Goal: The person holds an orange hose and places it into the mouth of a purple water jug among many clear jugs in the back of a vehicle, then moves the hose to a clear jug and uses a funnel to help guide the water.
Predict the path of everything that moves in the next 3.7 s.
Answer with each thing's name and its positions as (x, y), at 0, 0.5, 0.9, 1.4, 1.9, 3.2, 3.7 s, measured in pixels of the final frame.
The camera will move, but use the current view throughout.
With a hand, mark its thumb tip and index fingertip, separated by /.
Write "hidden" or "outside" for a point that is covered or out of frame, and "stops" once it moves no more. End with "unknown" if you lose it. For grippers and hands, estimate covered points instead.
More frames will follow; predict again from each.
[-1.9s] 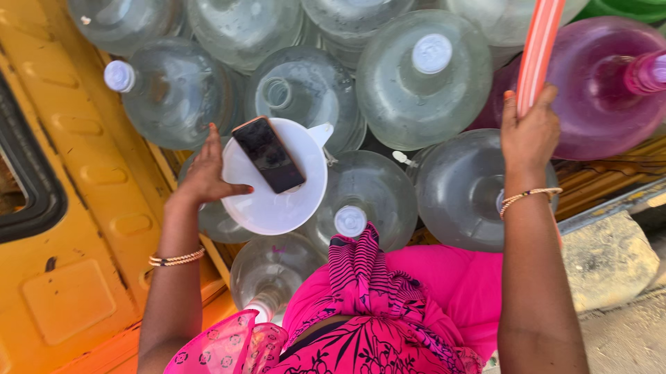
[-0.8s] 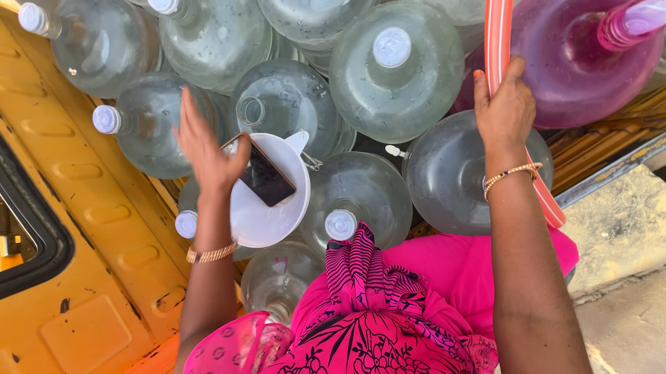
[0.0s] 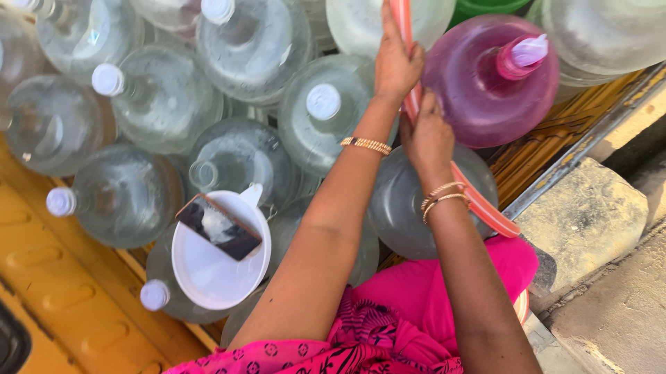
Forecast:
orange striped hose: (413, 102) (408, 105) (412, 108) (416, 111) (412, 120) (470, 206) (466, 200)
left hand: (415, 45)/(378, 3) (410, 54)/outside (417, 60)/(387, 3) (422, 55)/(387, 24) (409, 60)/(408, 62) (416, 65)/(402, 74) (413, 67)/(393, 62)
right hand: (402, 114)/(427, 91) (388, 108)/(411, 83) (400, 113)/(422, 103) (405, 115)/(428, 105) (403, 127)/(426, 99) stops

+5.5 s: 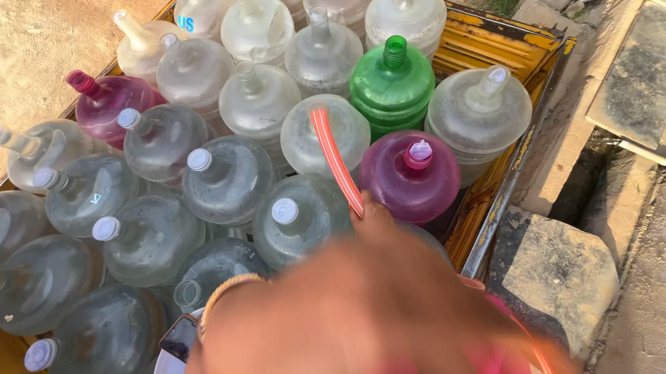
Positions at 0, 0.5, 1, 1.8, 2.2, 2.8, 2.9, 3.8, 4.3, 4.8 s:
orange striped hose: (353, 197) (356, 193) (346, 182) (347, 187) (348, 186) (349, 186) (349, 184) (349, 189) stops
left hand: (391, 348)/(427, 319) (333, 139)/(334, 141) (336, 134)/(334, 143) (336, 135)/(333, 146) stops
right hand: (353, 206)/(364, 200) (350, 201)/(362, 194) (341, 184)/(352, 178) (342, 189)/(352, 175) (342, 190)/(352, 174) (342, 188)/(353, 177) (341, 188)/(353, 177) (341, 193)/(353, 178) stops

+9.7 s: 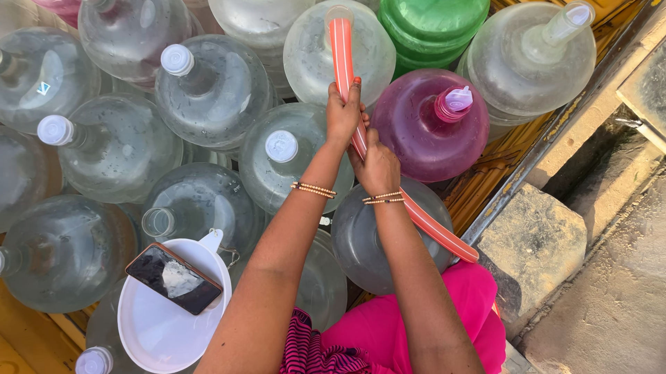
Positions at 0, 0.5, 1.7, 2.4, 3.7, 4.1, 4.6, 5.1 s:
white plastic funnel: (174, 305) (174, 305) (174, 305) (178, 309) (205, 271) (249, 240) (237, 227) (237, 227)
black smartphone in orange case: (174, 278) (174, 278) (174, 278) (174, 278) (177, 230) (227, 204) (237, 204) (238, 207)
left hand: (357, 79)/(349, 88) (352, 77)/(348, 85) (350, 79)/(346, 87) (202, 264)/(225, 246) (271, 230)/(268, 232) (310, 211)/(308, 211) (217, 236)/(254, 191) (226, 198)/(248, 187)

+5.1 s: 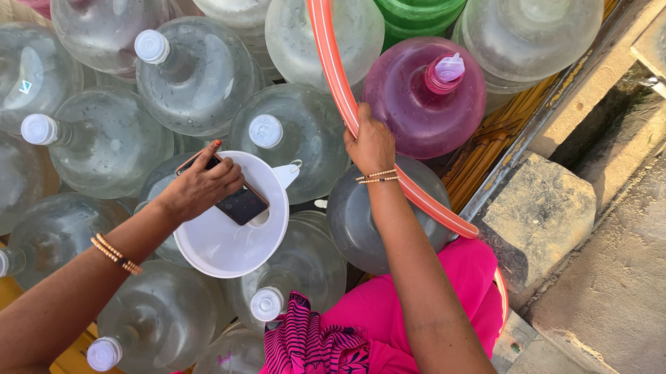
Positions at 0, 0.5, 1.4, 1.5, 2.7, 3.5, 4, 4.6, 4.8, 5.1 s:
orange striped hose: (352, 118) (351, 118) (349, 101) (349, 100) (348, 101) (348, 105) (354, 115) (351, 108) (346, 91) (347, 94)
black smartphone in orange case: (229, 193) (214, 175) stops
left hand: (219, 185)/(240, 173) (264, 146)/(270, 134) (348, 44)/(329, 24) (348, 45)/(334, 28) (347, 42)/(336, 18) (344, 46)/(334, 21) (355, 53)/(335, 26) stops
right hand: (349, 130)/(362, 110) (349, 129)/(362, 109) (342, 114)/(361, 101) (343, 113)/(361, 96) (348, 116)/(359, 88) (344, 116)/(357, 89) (346, 119)/(358, 93) (335, 118)/(358, 101) (332, 102)/(354, 80) (333, 109)/(356, 81)

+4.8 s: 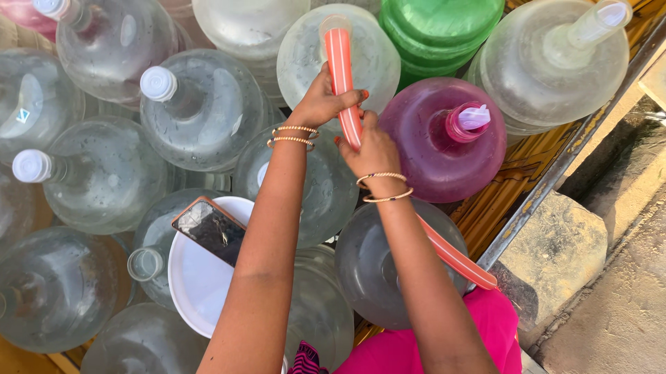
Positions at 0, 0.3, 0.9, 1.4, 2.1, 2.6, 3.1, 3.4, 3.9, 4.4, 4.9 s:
orange striped hose: (353, 131) (354, 133) (355, 129) (371, 159) (355, 133) (354, 130) (359, 123) (364, 131) stops
left hand: (363, 94)/(345, 59) (362, 90)/(343, 63) (361, 87)/(332, 74) (359, 84)/(339, 58) (358, 87)/(335, 67) (359, 86)/(337, 64) (364, 78)/(335, 63) (366, 80)/(338, 67) (366, 79)/(345, 69) (364, 77)/(342, 99) (365, 79)/(338, 100)
right hand: (339, 143)/(361, 120) (339, 149)/(363, 121) (345, 136)/(364, 123) (389, 117)/(414, 109) (349, 148)/(369, 112) (357, 147)/(367, 125) (353, 146)/(372, 121) (363, 145)/(375, 128) (351, 145)/(376, 127) stops

